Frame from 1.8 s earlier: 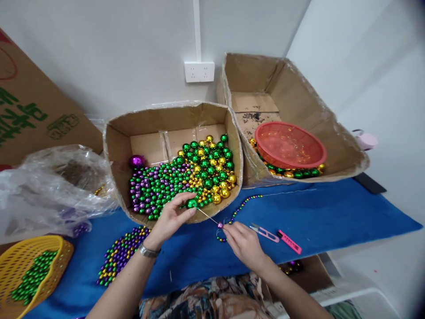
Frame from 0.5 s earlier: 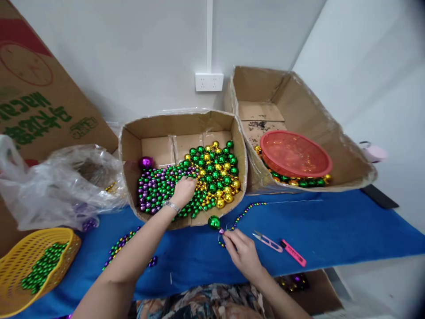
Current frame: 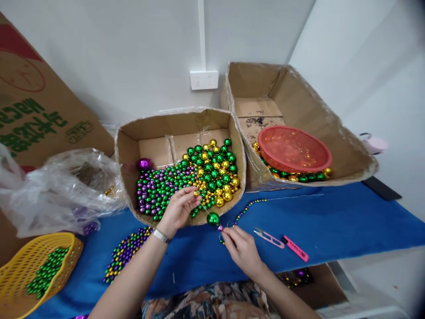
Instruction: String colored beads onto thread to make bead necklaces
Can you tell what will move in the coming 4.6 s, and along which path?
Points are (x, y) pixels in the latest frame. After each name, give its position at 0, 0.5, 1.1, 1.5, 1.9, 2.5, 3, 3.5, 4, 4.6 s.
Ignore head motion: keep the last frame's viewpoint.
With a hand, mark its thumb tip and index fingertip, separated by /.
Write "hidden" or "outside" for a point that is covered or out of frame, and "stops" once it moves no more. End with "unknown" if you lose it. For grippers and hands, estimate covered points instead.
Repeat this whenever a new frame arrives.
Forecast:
long threaded beading needle: (209, 214) (205, 214) (211, 237) (203, 243) (199, 244) (296, 219) (421, 248) hidden hidden (334, 212)
multicolored bead strand: (246, 207) (246, 207) (246, 207) (246, 207) (246, 207) (243, 218) (247, 218) (244, 212) (243, 217) (245, 217)
large green bead: (212, 219) (210, 220) (207, 233) (206, 245) hidden hidden hidden (200, 228) (201, 230) (199, 232)
small purple bead: (220, 228) (219, 228) (215, 241) (214, 249) hidden hidden hidden hidden hidden hidden
small gold bead: (197, 193) (193, 203) (199, 227) (206, 244) (208, 242) (212, 238) (210, 239) (201, 236) (200, 238) (199, 241)
left hand: (195, 192)/(197, 189) (193, 203)/(194, 198) (198, 226)/(198, 221) (194, 243)/(194, 239) (198, 255)/(200, 240) (213, 241)/(217, 234) (209, 239)/(216, 235) (197, 236)/(203, 233) (203, 239)/(206, 236) (189, 254)/(194, 249)
right hand: (226, 234)/(221, 234) (225, 235)/(220, 235) (220, 248)/(216, 247) (219, 251)/(215, 243) (204, 249)/(198, 247) (271, 246)/(256, 236) (337, 282)/(310, 260) unknown

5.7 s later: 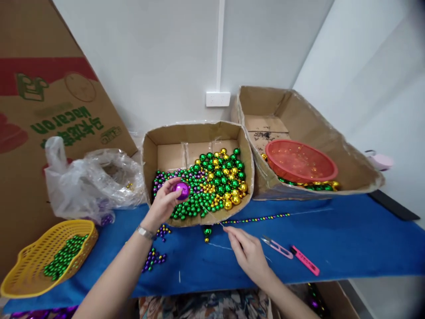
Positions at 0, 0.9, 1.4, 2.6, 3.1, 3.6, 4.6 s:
long threaded beading needle: (220, 222) (213, 235) (212, 241) (213, 246) hidden hidden (204, 235)
extra-large purple bead: (182, 191) (195, 226) (196, 233) (196, 237) (190, 240) (180, 249) (215, 244)
left hand: (181, 188)/(181, 178) (202, 234)/(197, 213) (204, 241)/(197, 218) (204, 245)/(199, 220) (195, 249)/(191, 222) (184, 261)/(180, 235) (187, 206)/(190, 201)
right hand: (231, 237)/(223, 230) (224, 244)/(216, 241) (224, 249)/(217, 247) (224, 253)/(217, 253) unknown

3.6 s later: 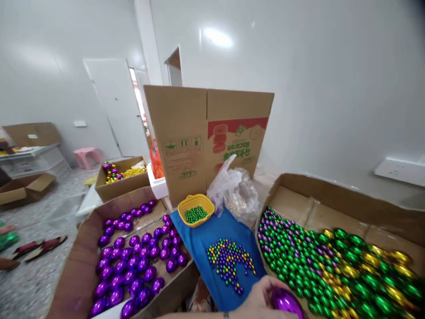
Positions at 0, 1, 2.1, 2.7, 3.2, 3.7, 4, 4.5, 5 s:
extra-large purple bead: (287, 304) outside outside outside outside outside outside (294, 318) (283, 313)
small green bead: hidden hidden (309, 293) outside hidden hidden hidden hidden hidden
left hand: outside/(284, 288) (296, 266)/(300, 264) (314, 291)/(311, 286) outside outside outside outside outside outside
right hand: (274, 302)/(260, 282) outside outside outside outside unknown

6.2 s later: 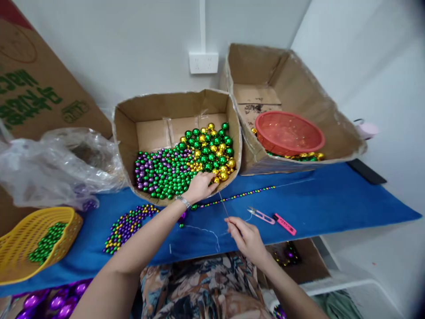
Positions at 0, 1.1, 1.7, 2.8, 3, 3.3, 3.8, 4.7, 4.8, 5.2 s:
long threaded beading needle: (224, 206) (208, 213) (205, 218) (196, 215) (195, 213) (194, 210) (193, 211) (211, 202) stops
large gold bead: hidden (190, 195) (188, 207) (204, 218) (202, 218) (202, 217) (201, 218) (219, 210) stops
small purple bead: hidden hidden hidden hidden hidden (174, 193) (179, 198) (213, 204) (215, 203) (211, 203)
large green bead: hidden hidden hidden hidden hidden hidden hidden hidden (210, 165) (197, 183)
left hand: (218, 183)/(218, 178) (188, 194)/(191, 187) (189, 207)/(190, 198) (147, 181)/(152, 184) (159, 180)/(161, 179) (173, 192)/(176, 190) (177, 197)/(176, 196) (219, 170)/(214, 163) (216, 168)/(212, 163) (196, 185)/(197, 175)
right hand: (231, 225)/(225, 221) (222, 231)/(216, 229) (218, 226)/(211, 223) (216, 226)/(210, 224) (214, 226)/(209, 225) (213, 227)/(208, 226) (213, 227)/(208, 226) (227, 220)/(222, 220) (229, 220)/(223, 220) (226, 221)/(220, 219)

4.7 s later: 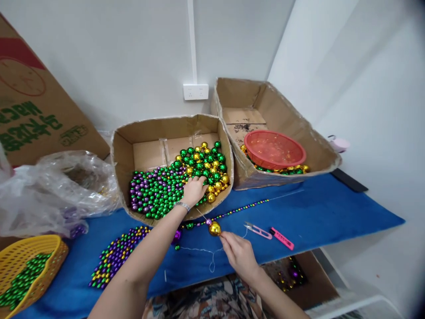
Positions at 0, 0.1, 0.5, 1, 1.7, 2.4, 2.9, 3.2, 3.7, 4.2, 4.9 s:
long threaded beading needle: (207, 220) (208, 218) (204, 218) (200, 222) (199, 224) (200, 228) (205, 226) (213, 223) (214, 224) (205, 225) (205, 230)
large gold bead: (214, 229) (216, 228) (213, 230) (209, 232) (207, 231) (208, 235) (212, 237) (219, 236) (220, 236) (213, 237) (212, 238)
small purple bead: (209, 222) (210, 221) (207, 222) (203, 225) (200, 225) (201, 229) (208, 229) (215, 228) (216, 228) (207, 229) (207, 232)
large green bead: hidden (204, 182) (192, 201) (185, 208) (191, 218) (191, 223) (202, 220) (210, 218) (210, 218) (200, 219) (200, 225)
small gold bead: hidden hidden hidden hidden hidden hidden hidden hidden (190, 176) (189, 203) (195, 219)
left hand: (213, 187)/(208, 181) (210, 185)/(207, 181) (191, 204)/(192, 193) (181, 206)/(188, 203) (192, 219)/(194, 209) (192, 226)/(191, 215) (185, 211)/(195, 205) (184, 184)/(186, 182) (191, 181)/(192, 180) (187, 203)/(188, 199) (196, 221)/(194, 214)
right hand: (224, 239)/(218, 239) (225, 238)/(220, 238) (222, 240)/(217, 238) (220, 242)/(214, 241) (218, 240)/(213, 239) (217, 242)/(212, 241) (217, 243)/(212, 228) (225, 243)/(219, 227) (226, 243)/(220, 227) (221, 244)/(214, 229) (217, 242)/(213, 229)

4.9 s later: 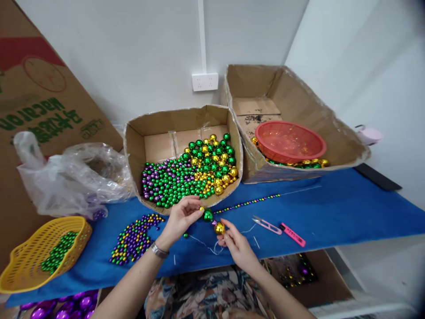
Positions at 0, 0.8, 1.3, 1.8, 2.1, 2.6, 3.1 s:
long threaded beading needle: (212, 221) (225, 208) (260, 188) (323, 186) (335, 187) (325, 179) (305, 176)
large gold bead: (219, 229) (230, 231) (202, 230) (181, 228) (181, 230) (176, 230) hidden
large green bead: (208, 215) hidden hidden hidden hidden hidden (187, 242)
small gold bead: (202, 209) hidden hidden hidden (207, 238) (200, 240) (194, 241)
left hand: (203, 212)/(201, 205) (222, 201)/(224, 200) (241, 241)/(244, 238) (206, 234)/(210, 230) (205, 241)/(209, 232) (191, 248)/(200, 238) (182, 249)/(187, 234)
right hand: (224, 233)/(220, 221) (232, 220)/(225, 221) (252, 217)/(243, 217) (304, 204)/(297, 203) (310, 201)/(305, 200) (303, 199)/(298, 197) (289, 198)/(285, 196)

